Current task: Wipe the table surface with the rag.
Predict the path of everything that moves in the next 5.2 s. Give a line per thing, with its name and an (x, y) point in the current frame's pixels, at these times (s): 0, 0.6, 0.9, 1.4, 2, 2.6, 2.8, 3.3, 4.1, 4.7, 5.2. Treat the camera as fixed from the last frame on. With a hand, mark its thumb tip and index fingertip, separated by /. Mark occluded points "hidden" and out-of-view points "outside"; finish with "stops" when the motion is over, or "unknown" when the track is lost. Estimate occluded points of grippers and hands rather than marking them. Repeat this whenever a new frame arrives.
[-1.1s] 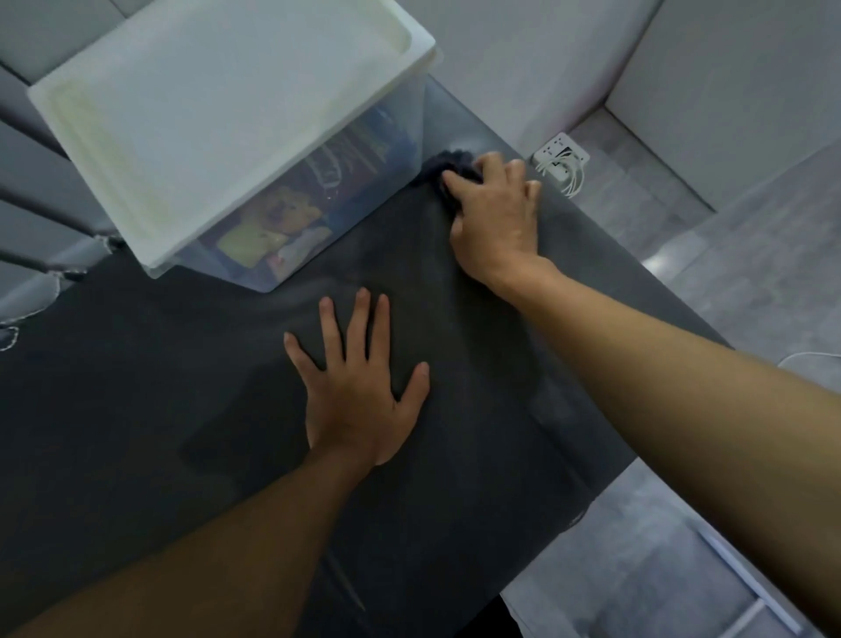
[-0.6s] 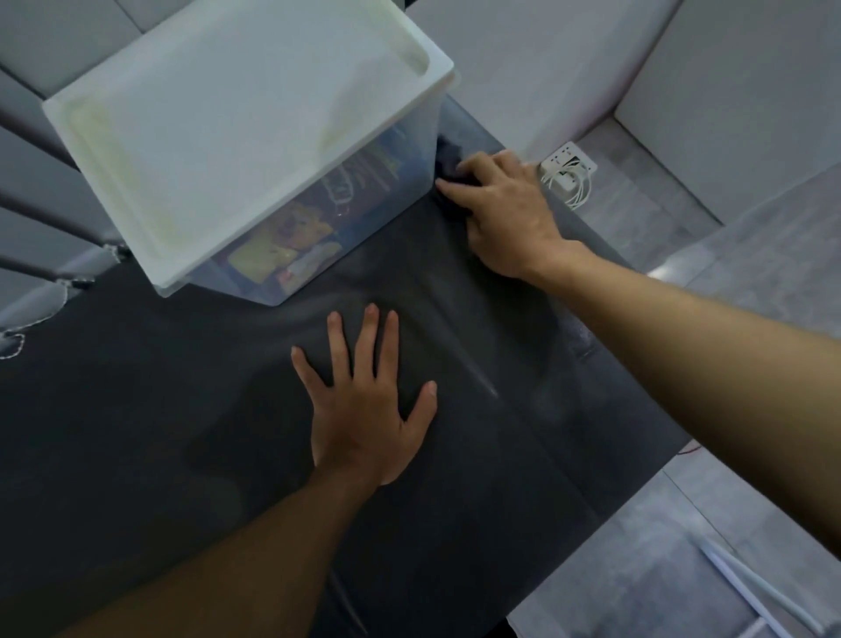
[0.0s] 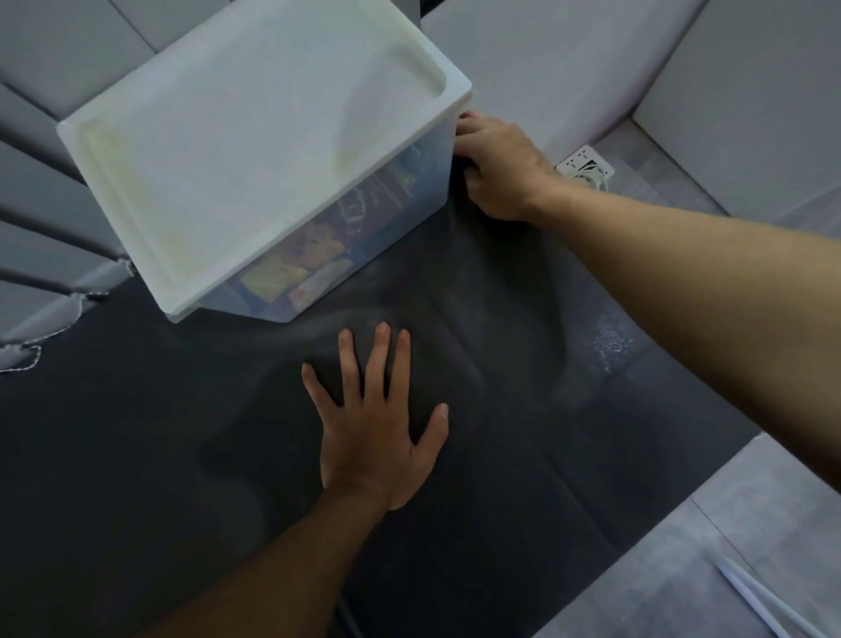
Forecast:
dark rag: (460, 160) (472, 165) (472, 237) (429, 272) (335, 379) (573, 393) (499, 440) (577, 347) (469, 229) (474, 251) (405, 350)
left hand: (440, 401)/(396, 337) (439, 401)/(395, 337) (441, 405)/(396, 338) (350, 431)/(322, 369) (289, 467)/(265, 402) (326, 469)/(315, 404) (404, 450)/(391, 381) (417, 456)/(393, 381) (417, 454)/(393, 382) (422, 460)/(388, 379) (270, 515)/(261, 446)
right hand: (478, 170)/(438, 156) (498, 188)/(469, 165) (499, 292)/(466, 257) (457, 308)/(438, 269) (373, 404)/(338, 378) (583, 446)/(575, 394) (538, 489)/(508, 443) (612, 382)/(587, 340) (505, 266)/(477, 236) (494, 294)/(470, 258) (427, 399)/(410, 356)

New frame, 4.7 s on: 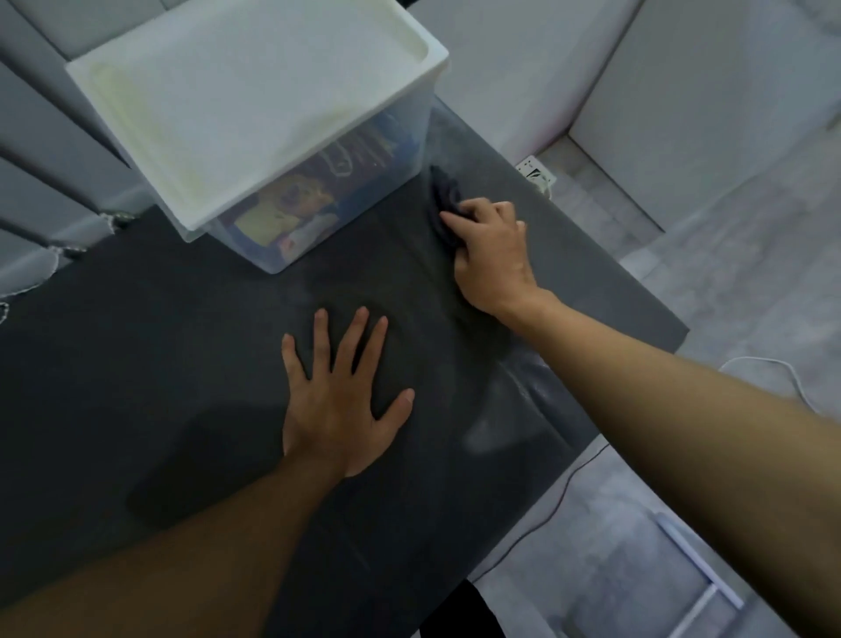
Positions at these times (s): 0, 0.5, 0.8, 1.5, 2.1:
dark rag: (447, 208) (390, 291) (281, 358) (374, 411) (459, 383)
left hand: (408, 389)/(374, 322) (267, 444)/(255, 385) (115, 532)/(97, 470) (178, 507)/(162, 444) (410, 430)/(388, 365)
right hand: (465, 245)/(443, 216) (410, 335)/(393, 299) (303, 399)/(288, 361) (400, 453)/(380, 413) (494, 419)/(467, 390)

